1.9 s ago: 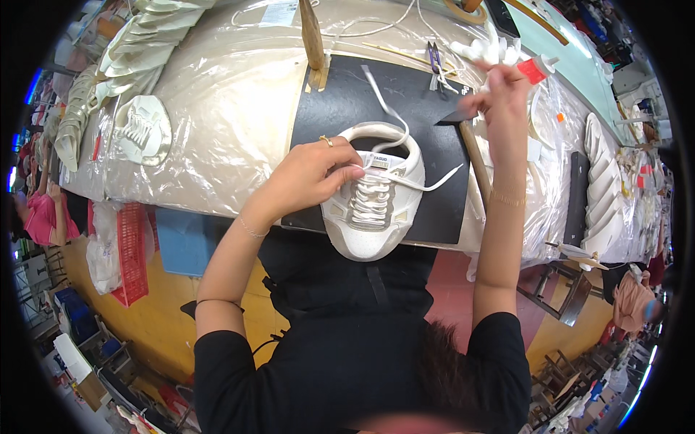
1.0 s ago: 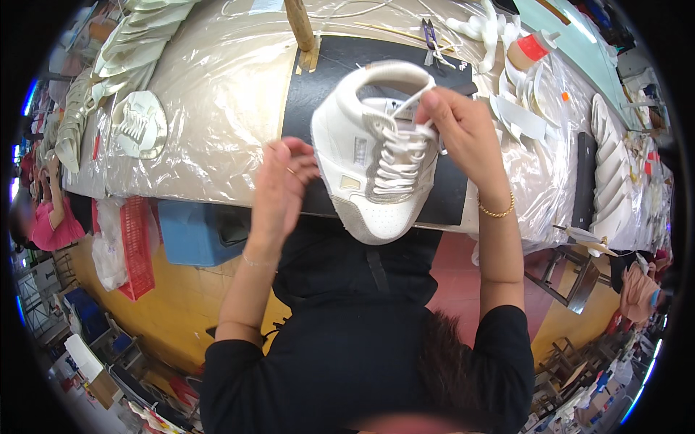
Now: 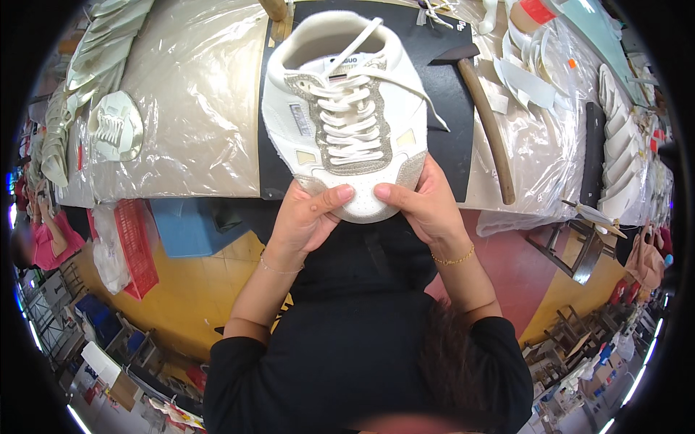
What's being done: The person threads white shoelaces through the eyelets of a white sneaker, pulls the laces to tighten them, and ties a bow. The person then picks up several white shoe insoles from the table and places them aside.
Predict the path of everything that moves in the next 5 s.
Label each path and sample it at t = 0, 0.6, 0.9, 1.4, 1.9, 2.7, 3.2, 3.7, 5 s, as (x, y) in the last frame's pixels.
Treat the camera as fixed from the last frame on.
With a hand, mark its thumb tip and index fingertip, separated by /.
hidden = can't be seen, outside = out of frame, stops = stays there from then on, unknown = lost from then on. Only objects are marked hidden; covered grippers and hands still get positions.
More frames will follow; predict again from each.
white laced sneaker upper: (347, 117) (350, 110) (356, 119) (349, 118) (352, 119) (366, 126) (365, 128) (370, 121) (355, 151)
left hand: (347, 188)/(350, 146) (346, 191)/(345, 135) (343, 195)/(344, 136) (351, 205)/(339, 141) (351, 205)/(342, 144) (307, 162)/(346, 142) (292, 163)/(334, 136) (282, 155)/(319, 128) (273, 160)/(293, 125)
right hand: (374, 186)/(378, 139) (419, 157)/(392, 134) (421, 171)/(396, 138) (389, 185)/(394, 139) (396, 185)/(397, 137) (424, 165)/(415, 129) (429, 170)/(418, 129) (434, 178)/(417, 142) (417, 204)/(398, 167)

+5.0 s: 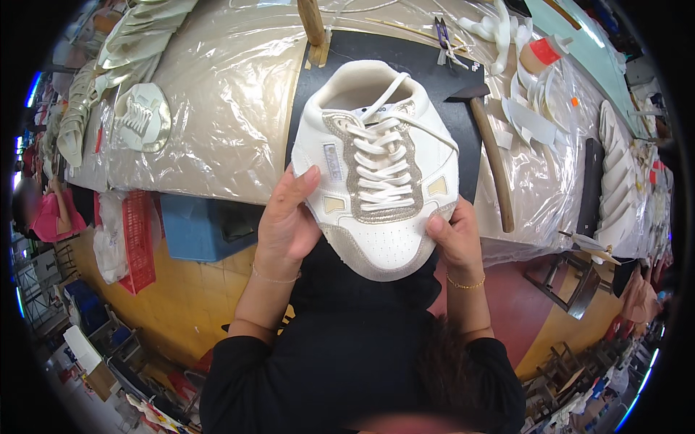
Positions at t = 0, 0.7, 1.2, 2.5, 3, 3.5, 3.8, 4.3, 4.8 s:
white laced sneaker upper: (377, 171) (377, 182) (381, 182) (375, 168) (387, 162) (390, 169) (393, 170) (400, 166) (399, 150)
left hand: (304, 171)/(323, 142) (320, 175)/(337, 150) (322, 170)/(344, 146) (249, 172)/(292, 132) (286, 193)/(283, 93) (290, 210)/(287, 107) (305, 220)/(287, 104) (383, 221)/(221, 114) (337, 189)/(291, 116)
right hand: (427, 222)/(412, 190) (443, 177)/(420, 158) (449, 175)/(418, 153) (425, 199)/(435, 143) (417, 153)/(436, 100) (421, 159)/(443, 105) (423, 158)/(440, 107) (415, 146)/(402, 112) (403, 151)/(403, 117)

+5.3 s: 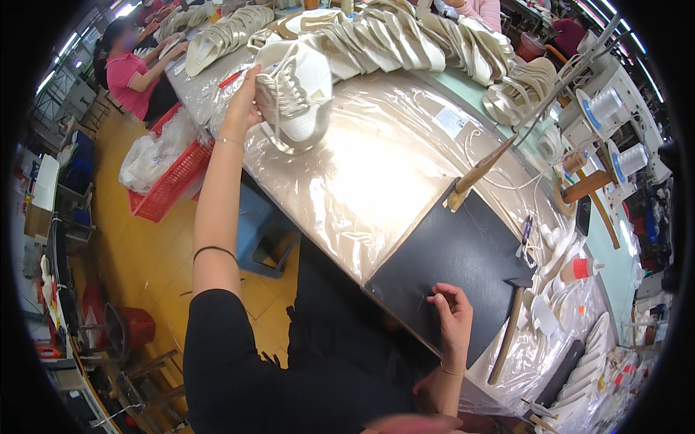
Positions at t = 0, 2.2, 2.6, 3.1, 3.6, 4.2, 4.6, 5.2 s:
white laced sneaker upper: (293, 89) (497, 143) (457, 200) stops
white laced sneaker upper: (299, 136) (490, 160) (452, 212) stops
curved white insert piece: (545, 317) (545, 317) (545, 317) (545, 317) (545, 317) (545, 317) (551, 313) (476, 282)
left hand: (259, 67)/(270, 82) (515, 102)/(530, 88) (483, 118)/(490, 101) (337, 186)/(336, 168) (337, 181)/(335, 166) (342, 192)/(344, 177) (491, 319)/(503, 307) (491, 268)/(491, 282)
right hand: (437, 293)/(437, 285) (433, 263)/(436, 260) (429, 261)/(431, 259) (432, 260)/(432, 257) (440, 278)/(436, 275) (540, 329)/(551, 319) (543, 332)/(549, 331) (548, 317)/(557, 322)

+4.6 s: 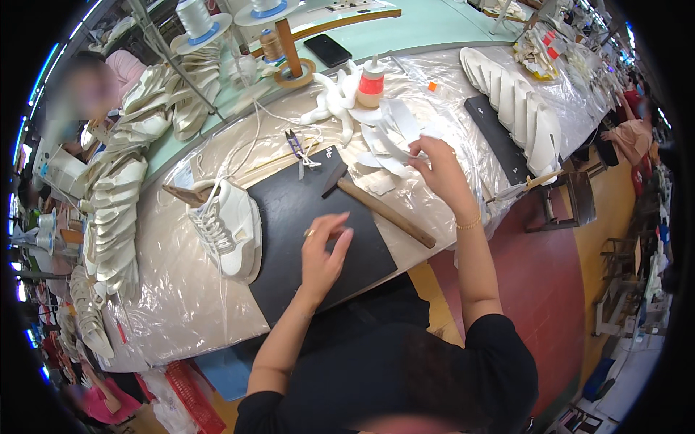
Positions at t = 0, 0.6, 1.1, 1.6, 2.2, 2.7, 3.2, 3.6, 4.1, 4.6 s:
curved white insert piece: (393, 146) (313, 228) (315, 235) (323, 236) (301, 237) (298, 238) (297, 234) (309, 244) (312, 250) (325, 236)
curved white insert piece: (405, 119) (405, 119) (410, 126) (422, 129) (313, 238) (315, 236) (318, 241) (342, 209) (313, 249) (325, 236)
left hand: (348, 235)/(343, 216) (302, 212)/(322, 210) (298, 215)/(330, 216) (308, 216)/(326, 209) (295, 220)/(304, 217) (294, 226)/(305, 219) (305, 224)/(319, 217) (272, 228)/(314, 223) (305, 228)/(318, 231) (317, 213)/(333, 213)
right hand: (412, 162)/(414, 156) (410, 139)/(424, 126) (423, 143)/(434, 130) (423, 150)/(431, 129) (338, 235)/(328, 225) (388, 203)/(389, 182) (328, 241)/(326, 218) (345, 211)/(339, 193) (384, 181)/(386, 160) (407, 156)/(400, 155)

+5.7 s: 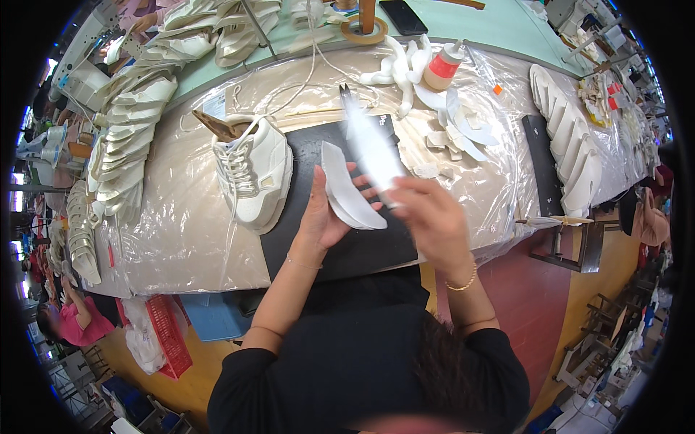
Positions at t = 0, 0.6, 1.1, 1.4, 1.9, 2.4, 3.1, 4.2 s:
curved white insert piece: (341, 204) (331, 195) (326, 196) (327, 217) (333, 219) (329, 223) (338, 223) (358, 183)
curved white insert piece: (371, 150) (347, 187) (339, 192) (337, 214) (339, 217) (333, 222) (342, 221) hidden
curved white insert piece: (464, 142) (464, 142) (464, 142) (464, 142) (464, 142) (464, 142) (460, 139) (372, 175)
left hand: (312, 165)/(355, 166) (358, 190)/(327, 157) (357, 200)/(328, 174) (344, 205)/(329, 170) (336, 195)/(344, 187) (336, 202)/(339, 192) (345, 200)/(350, 192) (373, 163)/(379, 145)
right hand: (399, 210)/(395, 196) (365, 224)/(372, 209) (358, 232)/(362, 221) (421, 185)/(417, 186) (460, 161)/(456, 153) (478, 111)/(478, 109) (481, 146)/(483, 136) (390, 210)/(399, 201)

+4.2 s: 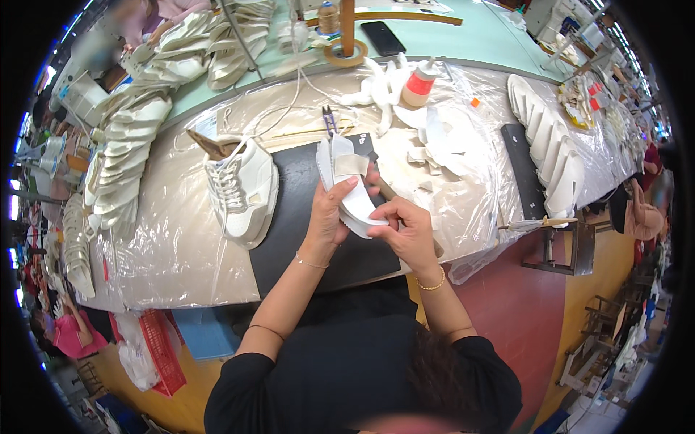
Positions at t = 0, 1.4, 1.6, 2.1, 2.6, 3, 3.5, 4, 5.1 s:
curved white insert piece: (339, 197) (320, 243) (317, 243) (326, 242) (328, 235) (339, 275) (317, 221) (299, 220) (317, 238)
curved white insert piece: (352, 190) (325, 236) (322, 237) (331, 236) (334, 230) hidden hidden hidden hidden
curved white insert piece: (443, 146) (435, 133) (433, 137) (434, 145) (440, 151) (349, 269) (336, 240) (306, 222) (325, 236)
left hand: (351, 178)/(358, 162) (320, 220)/(331, 216) (314, 221)/(328, 218) (324, 219)/(336, 217) (321, 212)/(337, 207) (342, 204)/(373, 213) (329, 212)/(335, 196) (298, 209)/(302, 195) (315, 222)/(324, 208)
right hand: (369, 222)/(378, 213) (437, 148)/(446, 143) (430, 152)/(444, 147) (423, 150)/(436, 151) (427, 149)/(422, 145) (358, 256)/(344, 238) (357, 229)/(363, 221) (434, 193)/(441, 188) (453, 126)/(460, 128)

